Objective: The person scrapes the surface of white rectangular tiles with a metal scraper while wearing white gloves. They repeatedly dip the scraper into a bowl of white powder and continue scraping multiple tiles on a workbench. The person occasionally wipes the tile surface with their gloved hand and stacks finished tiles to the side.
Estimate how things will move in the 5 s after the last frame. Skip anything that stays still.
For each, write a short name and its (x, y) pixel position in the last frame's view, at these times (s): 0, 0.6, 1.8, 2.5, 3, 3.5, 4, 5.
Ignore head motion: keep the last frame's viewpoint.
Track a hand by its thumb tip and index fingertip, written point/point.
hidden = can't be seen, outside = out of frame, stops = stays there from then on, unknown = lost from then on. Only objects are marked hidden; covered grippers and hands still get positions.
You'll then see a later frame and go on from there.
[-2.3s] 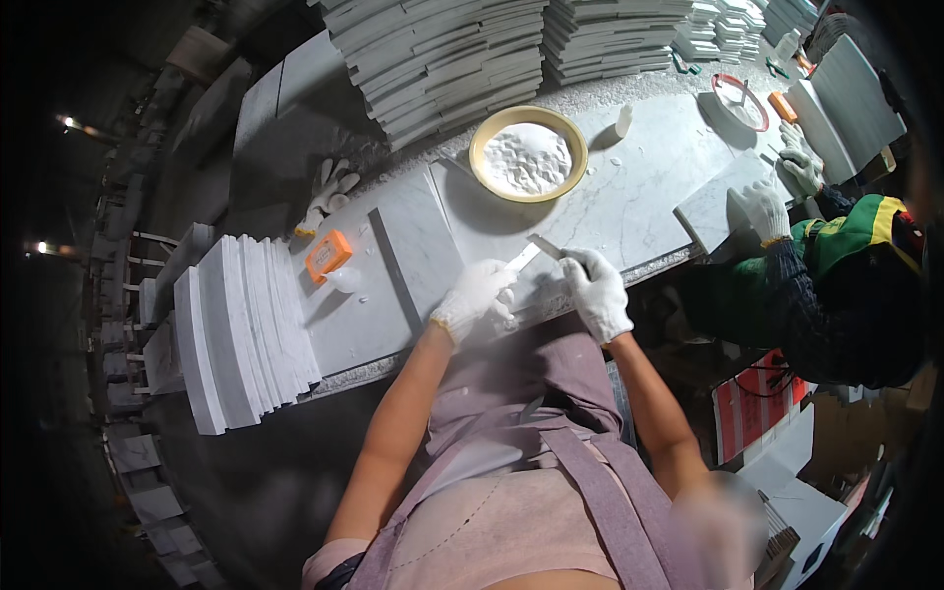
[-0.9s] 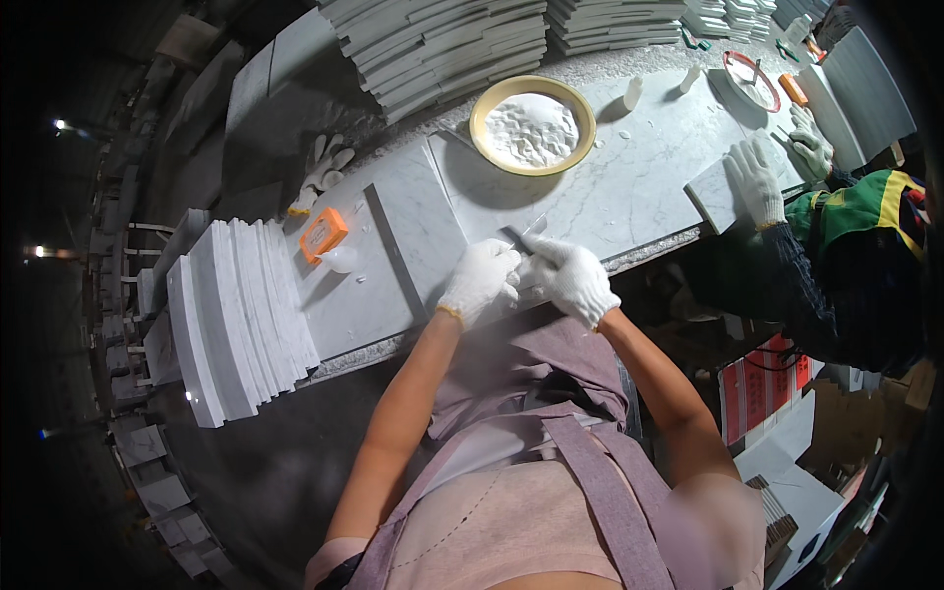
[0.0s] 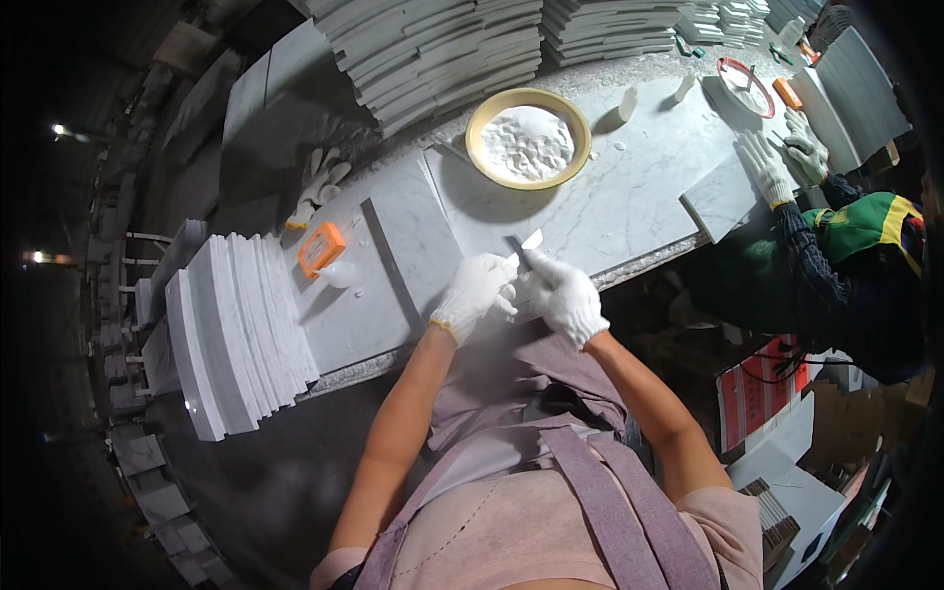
dark metal scraper blade: (519, 251) (510, 257) (522, 248) (539, 237) (533, 240) (518, 255) (554, 256) (567, 268)
shiny metal scraper blade: (527, 246) (528, 245) (525, 245) (521, 251) (523, 250) (526, 243) (534, 270) (525, 260)
right hand: (531, 278)/(529, 259) (540, 269)/(529, 253) (537, 275)/(534, 254) (546, 268)/(538, 248) (547, 269)/(541, 248) (541, 276)/(532, 252) (566, 287)/(562, 266) (572, 296)/(580, 266)

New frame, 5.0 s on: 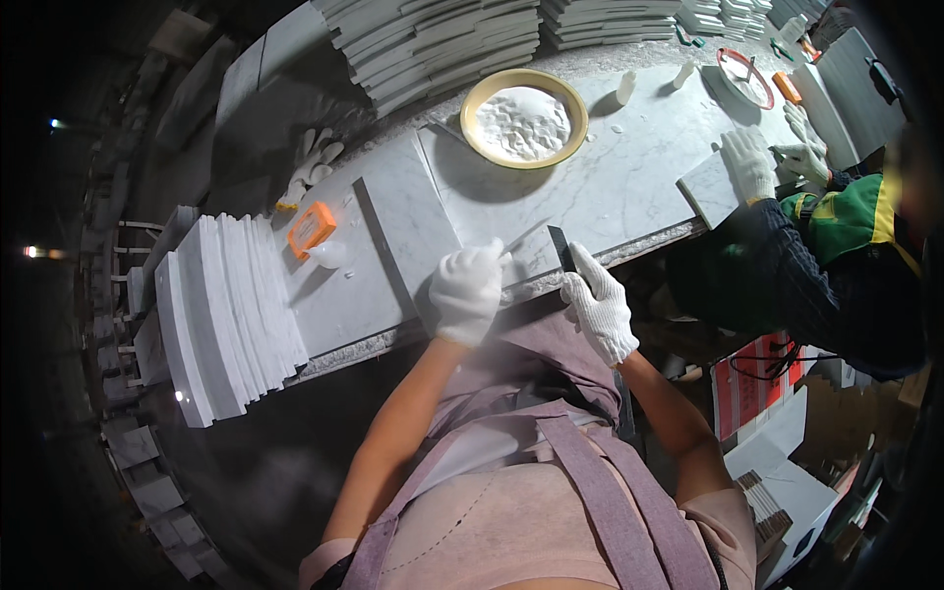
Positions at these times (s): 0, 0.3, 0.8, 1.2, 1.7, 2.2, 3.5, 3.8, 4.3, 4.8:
dark metal scraper blade: (562, 249) (563, 235) (572, 229) (584, 239) (588, 263) (600, 265) (646, 257) (580, 283) (560, 281) (447, 232)
shiny metal scraper blade: (519, 240) (545, 270) (525, 243) (509, 221) (482, 144) (479, 139) stops
left hand: (500, 261)/(500, 250) (528, 276)/(525, 266) (491, 248)/(484, 236) (469, 256)/(470, 238) (463, 148)/(446, 157) (470, 123)/(441, 133) (542, 371)/(544, 333) (456, 281)/(444, 252) (475, 306)/(454, 275) (458, 340)/(446, 317)
right hand: (567, 278)/(575, 248) (566, 264)/(587, 231) (573, 258)/(595, 225) (583, 271)/(598, 238) (582, 294)/(578, 267) (598, 291)/(591, 283) (638, 280)/(631, 278) (581, 307)/(577, 305) (564, 309)/(560, 304) (481, 245)/(460, 226)

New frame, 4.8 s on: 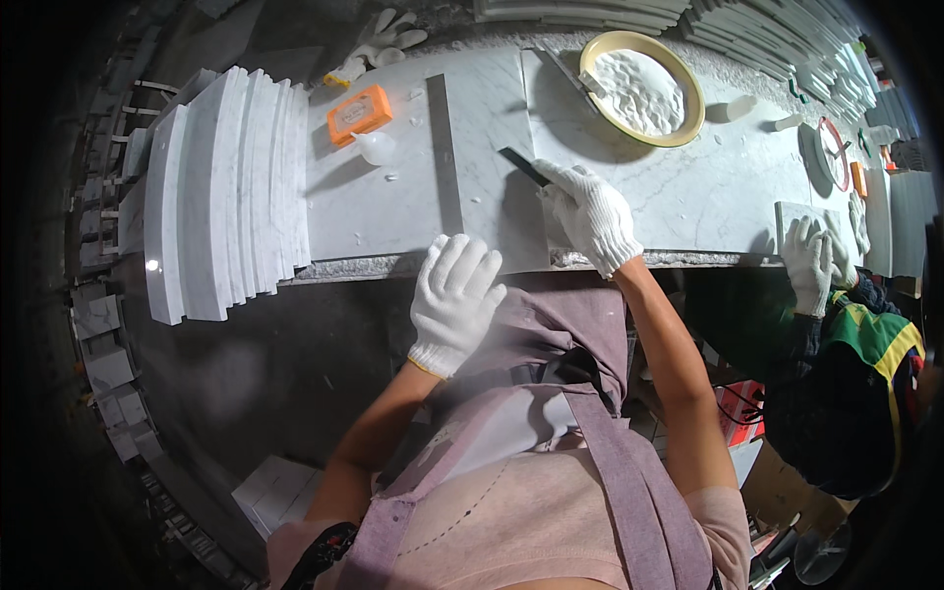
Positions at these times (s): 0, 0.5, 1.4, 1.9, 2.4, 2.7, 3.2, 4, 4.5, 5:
dark metal scraper blade: (524, 167) (506, 199) (500, 151) (490, 146) (490, 179) (488, 141) (490, 162) (492, 73) (485, 71) (465, 106)
left hand: (498, 288)/(495, 260) (486, 274)/(494, 255) (435, 209)/(427, 187) (436, 209)/(429, 186) (434, 206)/(428, 186) (439, 206)/(431, 186) (437, 206)/(430, 185) (433, 211)/(429, 187) (439, 209)/(430, 188) (429, 211)/(427, 189)
right hand: (557, 194)/(540, 166) (550, 227)/(525, 191) (541, 162)/(517, 141) (528, 161)/(508, 140) (523, 195)/(509, 172) (516, 155)/(501, 134) (521, 174)/(502, 152) (510, 96)/(505, 87) (501, 89)/(497, 84) (479, 120)/(470, 108)

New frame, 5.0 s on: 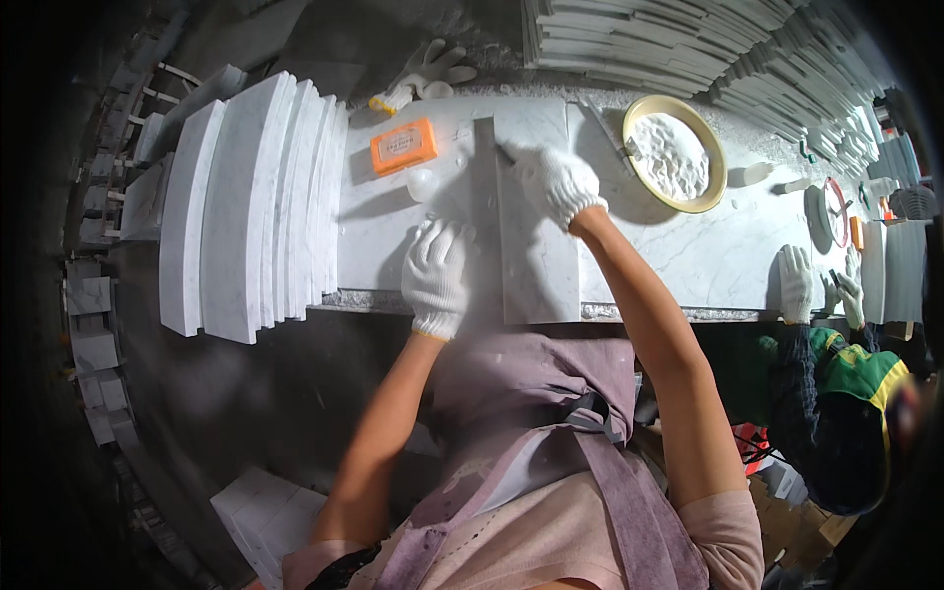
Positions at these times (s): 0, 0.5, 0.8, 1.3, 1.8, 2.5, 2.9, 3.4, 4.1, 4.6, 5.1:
dark metal scraper blade: (509, 153) (610, 228) (563, 263) (637, 345) (646, 331) (603, 343) (643, 352) (683, 360) (634, 341) (612, 346) (605, 354)
left hand: (463, 253)/(463, 231) (469, 248)/(463, 230) (566, 272)/(554, 275) (571, 221)/(569, 201) (543, 140)/(534, 118) (484, 348)/(486, 336) (557, 241)/(560, 198) (580, 410)/(596, 385) (560, 321)/(561, 281) (558, 304)/(562, 266) (553, 332)/(557, 291)
right hand: (521, 169)/(513, 156) (627, 265)/(629, 221) (585, 312)/(597, 247) (626, 374)/(618, 363) (630, 358)/(620, 344) (611, 356)/(596, 341) (625, 383)/(611, 365) (655, 371)/(647, 358) (611, 361)/(604, 351) (590, 364)/(585, 354) (589, 369)/(583, 359)

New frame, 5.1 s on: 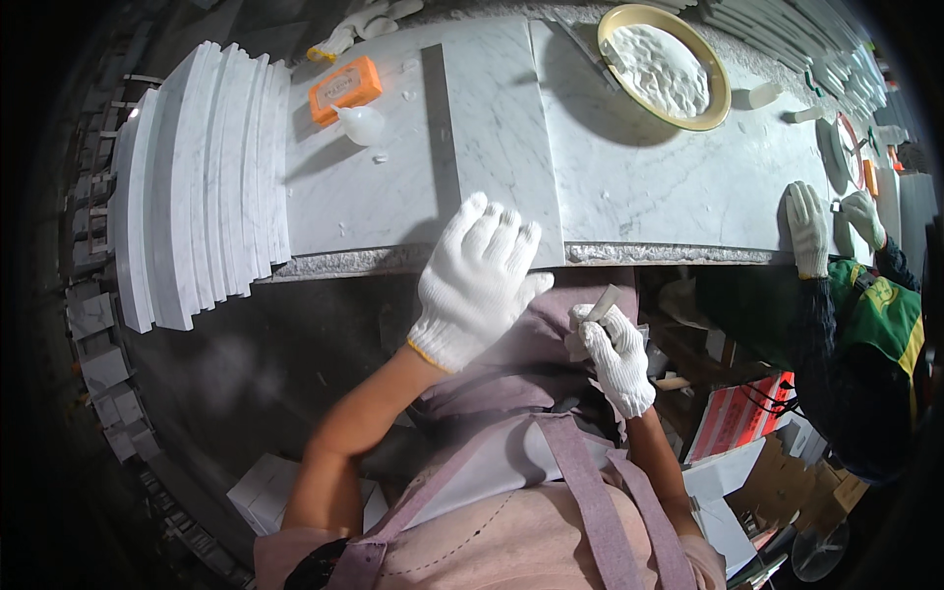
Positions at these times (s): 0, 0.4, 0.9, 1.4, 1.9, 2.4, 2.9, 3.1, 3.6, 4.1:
dark metal scraper blade: (602, 305) (662, 210) (672, 110) (651, 97) (665, 108) (534, 151) (524, 141) (590, 145) (577, 164) (517, 153)
small translucent squeeze bottle: (363, 125) (363, 125) (363, 125) (363, 125) (363, 125) (363, 125) (363, 125) (363, 125) (358, 126) (387, 173)
left hand: (535, 281)/(533, 231) (526, 292)/(521, 255) (505, 181)/(498, 140) (505, 212)/(500, 171) (508, 189)/(502, 144) (505, 265)/(496, 229) (488, 254)/(480, 228) (426, 206)/(389, 186) (384, 127)/(356, 125) (414, 173)/(386, 163)
right hand: (584, 324)/(576, 312) (665, 254)/(676, 214) (695, 135)/(693, 124) (678, 110)/(665, 111) (689, 131)/(682, 120) (566, 174)/(563, 155) (563, 165)/(563, 134) (604, 197)/(588, 164) (581, 210)/(575, 190) (539, 182)/(524, 144)

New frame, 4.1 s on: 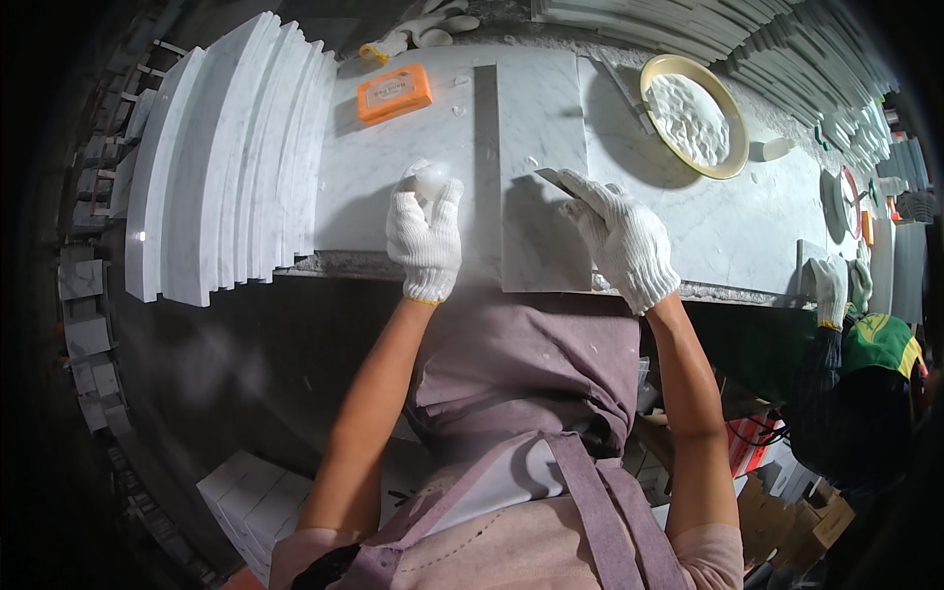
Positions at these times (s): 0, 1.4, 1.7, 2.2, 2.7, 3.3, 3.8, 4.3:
dark metal scraper blade: (558, 181) (541, 185) (541, 158) (582, 194) (622, 184) stops
small translucent squeeze bottle: (429, 181) (429, 180) (430, 179) (431, 180) (465, 167) (484, 163) stops
left hand: (452, 186)/(425, 172) (455, 184)/(423, 173) (454, 183)/(422, 171) (451, 182)/(422, 162) (451, 177)/(464, 140) (463, 167)/(477, 139) stops
right hand: (575, 211)/(565, 174) (560, 225)/(551, 195) (558, 199)/(548, 166) (593, 236)/(584, 192) (617, 226)/(627, 192) stops

